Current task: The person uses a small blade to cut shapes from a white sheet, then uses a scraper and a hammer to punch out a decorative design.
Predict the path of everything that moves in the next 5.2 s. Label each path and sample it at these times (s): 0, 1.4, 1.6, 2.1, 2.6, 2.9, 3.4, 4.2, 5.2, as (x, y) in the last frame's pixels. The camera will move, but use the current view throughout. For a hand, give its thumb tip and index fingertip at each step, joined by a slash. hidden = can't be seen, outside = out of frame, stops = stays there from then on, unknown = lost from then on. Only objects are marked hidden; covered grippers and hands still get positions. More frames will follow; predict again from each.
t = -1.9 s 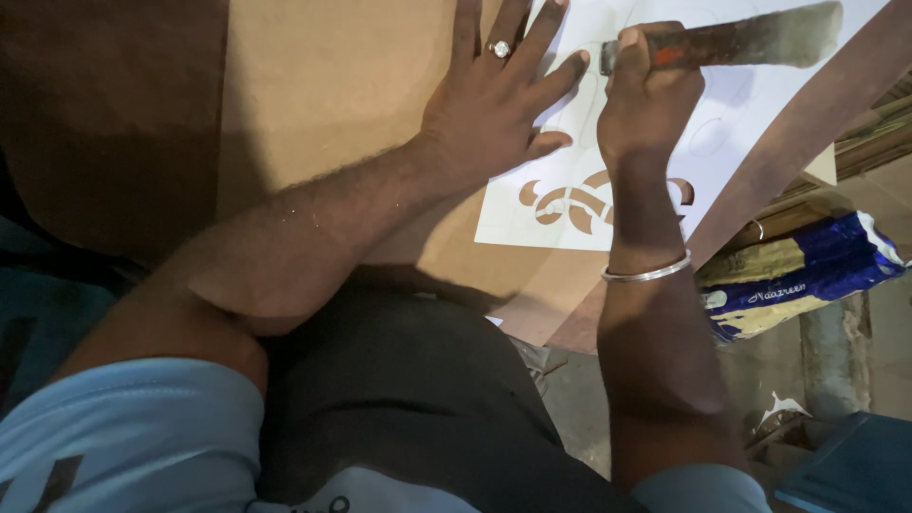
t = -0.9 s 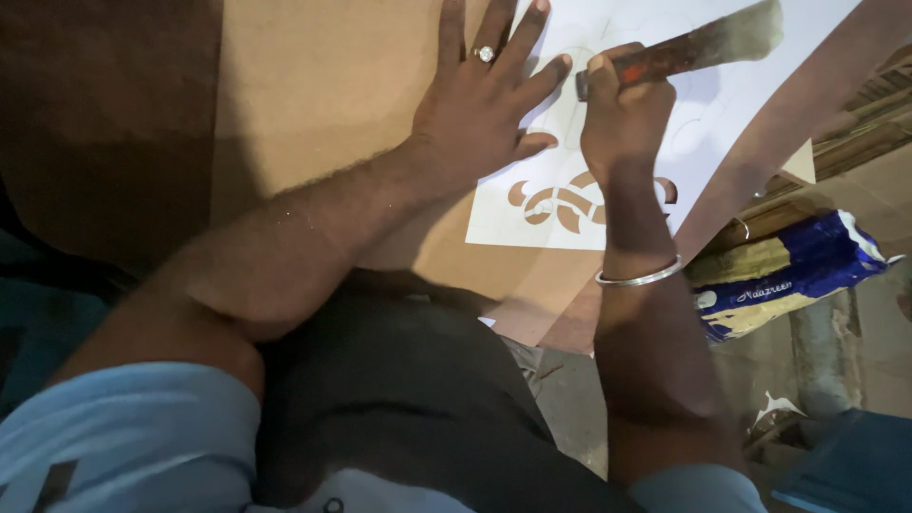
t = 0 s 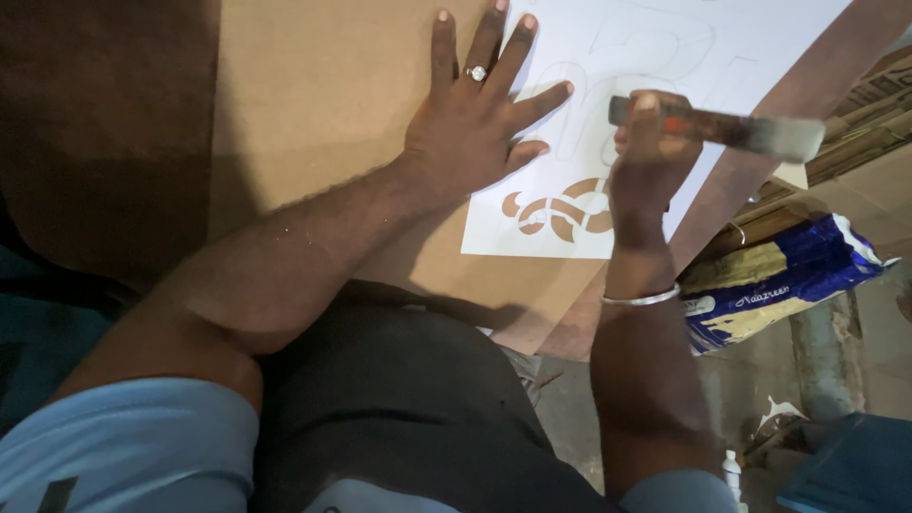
flat metal cutting blade: (715, 127) (703, 91) (701, 96) (728, 95) (723, 93) (722, 96) (732, 65) (728, 133) (684, 150)
right hand: (651, 98)/(640, 100) (622, 94)/(613, 114) (619, 100)/(610, 113) (654, 77)/(642, 80) (650, 77)/(633, 81) (651, 77)/(633, 83) (654, 73)/(654, 73) (641, 108)/(626, 113) (628, 117)/(613, 114)

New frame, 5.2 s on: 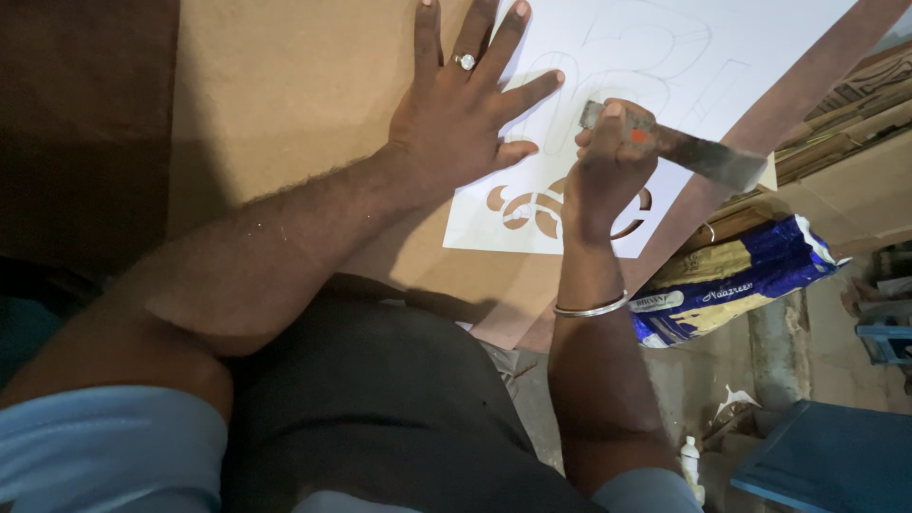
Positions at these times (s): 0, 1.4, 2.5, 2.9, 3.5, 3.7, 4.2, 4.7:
flat metal cutting blade: (673, 145) (671, 135) (656, 151) (651, 157) (660, 160) (665, 112) (660, 68) (631, 58)
white paper stencil sheet: (650, 60) (650, 57) (647, 55) (646, 53) (638, 52) (641, 50) (634, 40) (661, 77)
left hand: (530, 157)/(554, 72) (530, 153)/(550, 73) (528, 153)/(547, 73) (527, 150)/(547, 72) (522, 151)/(542, 66) (527, 153)/(545, 63) (525, 150)/(539, 51) (523, 151)/(537, 53)
right hand: (619, 109)/(604, 104) (602, 114)/(590, 117) (587, 137)/(579, 138) (584, 141)/(576, 143) (599, 131)/(592, 129) (599, 89)/(593, 83) (576, 74)/(572, 73) (561, 71)/(562, 77)

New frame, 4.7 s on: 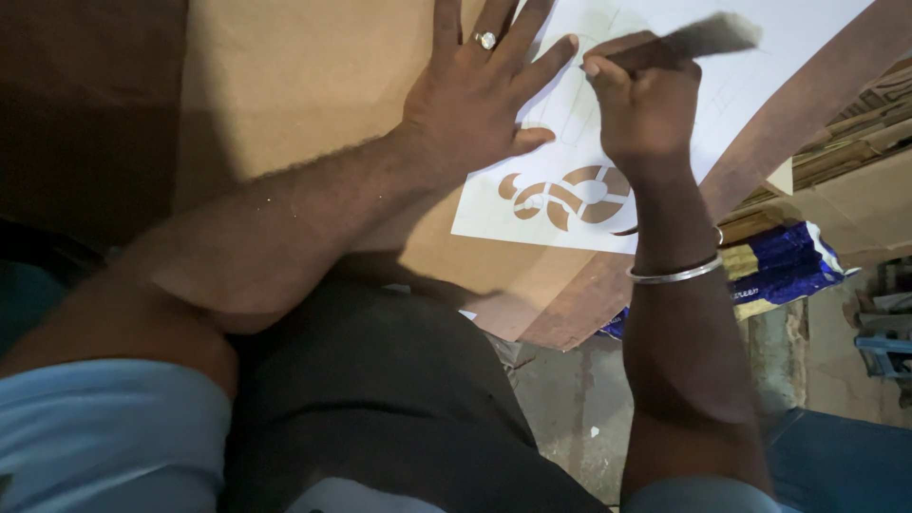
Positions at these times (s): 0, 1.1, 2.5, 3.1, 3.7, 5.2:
flat metal cutting blade: (670, 48) (689, 46) (684, 84) (675, 99) (667, 113) (713, 92)
white paper stencil sheet: (698, 71) (682, 65) (661, 42) (661, 40) stops
right hand: (594, 59)/(594, 65) (593, 57)/(595, 66) (596, 79)/(594, 92) (593, 95)/(584, 110) (586, 109)/(577, 127) (609, 94)/(604, 97)

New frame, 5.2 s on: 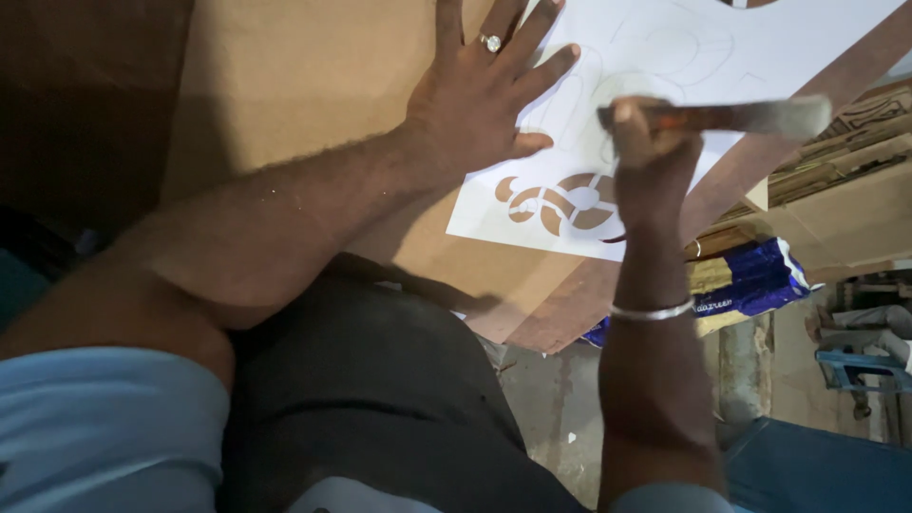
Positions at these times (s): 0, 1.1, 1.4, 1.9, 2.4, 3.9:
flat metal cutting blade: (712, 118) (689, 27) (646, 29) (657, 27) (679, 28) (717, 65)
white paper stencil sheet: (668, 57) (616, 108) (617, 110) (619, 109) (615, 109) (667, 50)
right hand: (613, 112)/(607, 115) (611, 38)/(608, 51) (618, 35)/(616, 45) (614, 38)/(619, 45) (617, 43)/(620, 56) (622, 72)/(615, 84)

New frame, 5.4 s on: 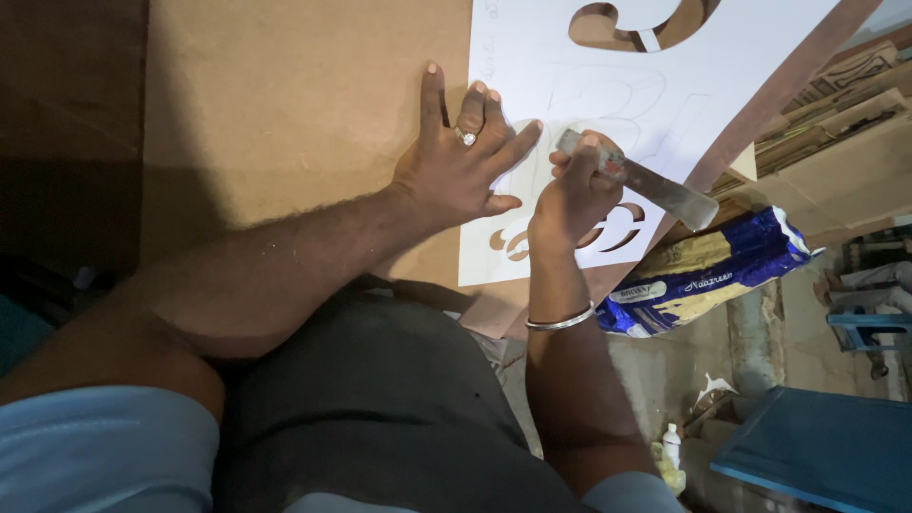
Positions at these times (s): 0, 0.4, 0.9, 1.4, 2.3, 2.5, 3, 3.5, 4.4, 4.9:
flat metal cutting blade: (637, 178) (640, 169) (641, 164) (634, 163) (635, 191) (641, 192) (641, 178) (640, 190) (656, 130) (619, 87)
white paper stencil sheet: (620, 97) (619, 94) (618, 93) (616, 91) (614, 93) (617, 89) (618, 86) (617, 82) (629, 85) (632, 80)
right hand: (594, 140)/(582, 136) (593, 133)/(580, 132) (588, 136)/(576, 133) (578, 137)/(564, 140) (574, 155)/(568, 149) (593, 159)/(587, 150) (587, 150)/(579, 148) (584, 162)/(580, 152) (585, 129)/(577, 122) (549, 120)/(555, 119)

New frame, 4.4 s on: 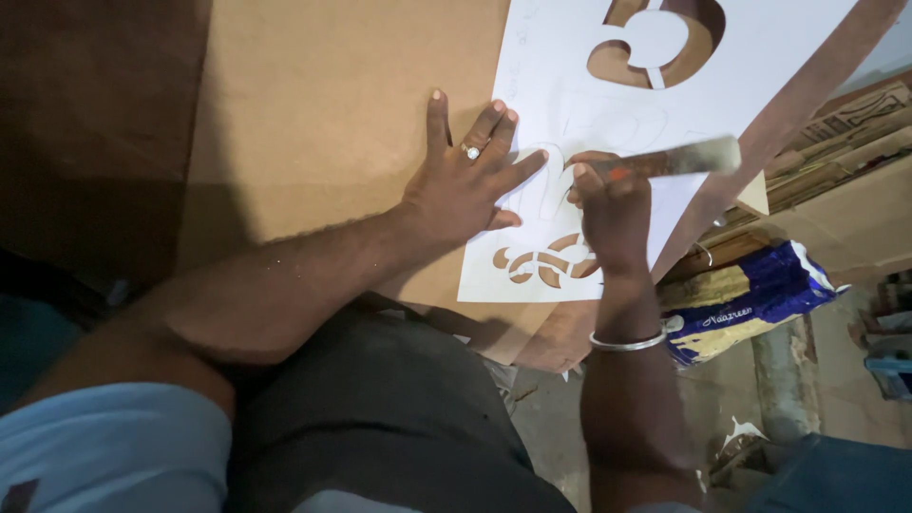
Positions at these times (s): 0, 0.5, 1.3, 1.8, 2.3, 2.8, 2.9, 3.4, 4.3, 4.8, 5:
flat metal cutting blade: (654, 165) (618, 127) (636, 165) (630, 168) (665, 88) (653, 60) (653, 60) (643, 56) (663, 51) (650, 50) (653, 52)
white paper stencil sheet: (627, 125) (630, 121) (630, 124) (633, 128) (632, 107) (633, 105) (634, 105) (631, 107) (634, 98) stops
left hand: (515, 225)/(542, 152) (515, 224)/(541, 146) (509, 210)/(544, 126) (506, 177)/(551, 113) (520, 162)/(537, 109) (523, 157)/(533, 108) (524, 156)/(533, 109) (522, 155)/(532, 104) (523, 152)/(532, 102) stops
right hand: (588, 165)/(580, 159) (555, 158)/(560, 157) (557, 166)/(560, 160) (556, 157)/(551, 150) (597, 85)/(585, 82) (575, 75)/(566, 80) (573, 77)/(566, 81) (571, 78)/(565, 83) (582, 70)/(571, 72) (574, 76)/(563, 79) (580, 80)/(568, 85)

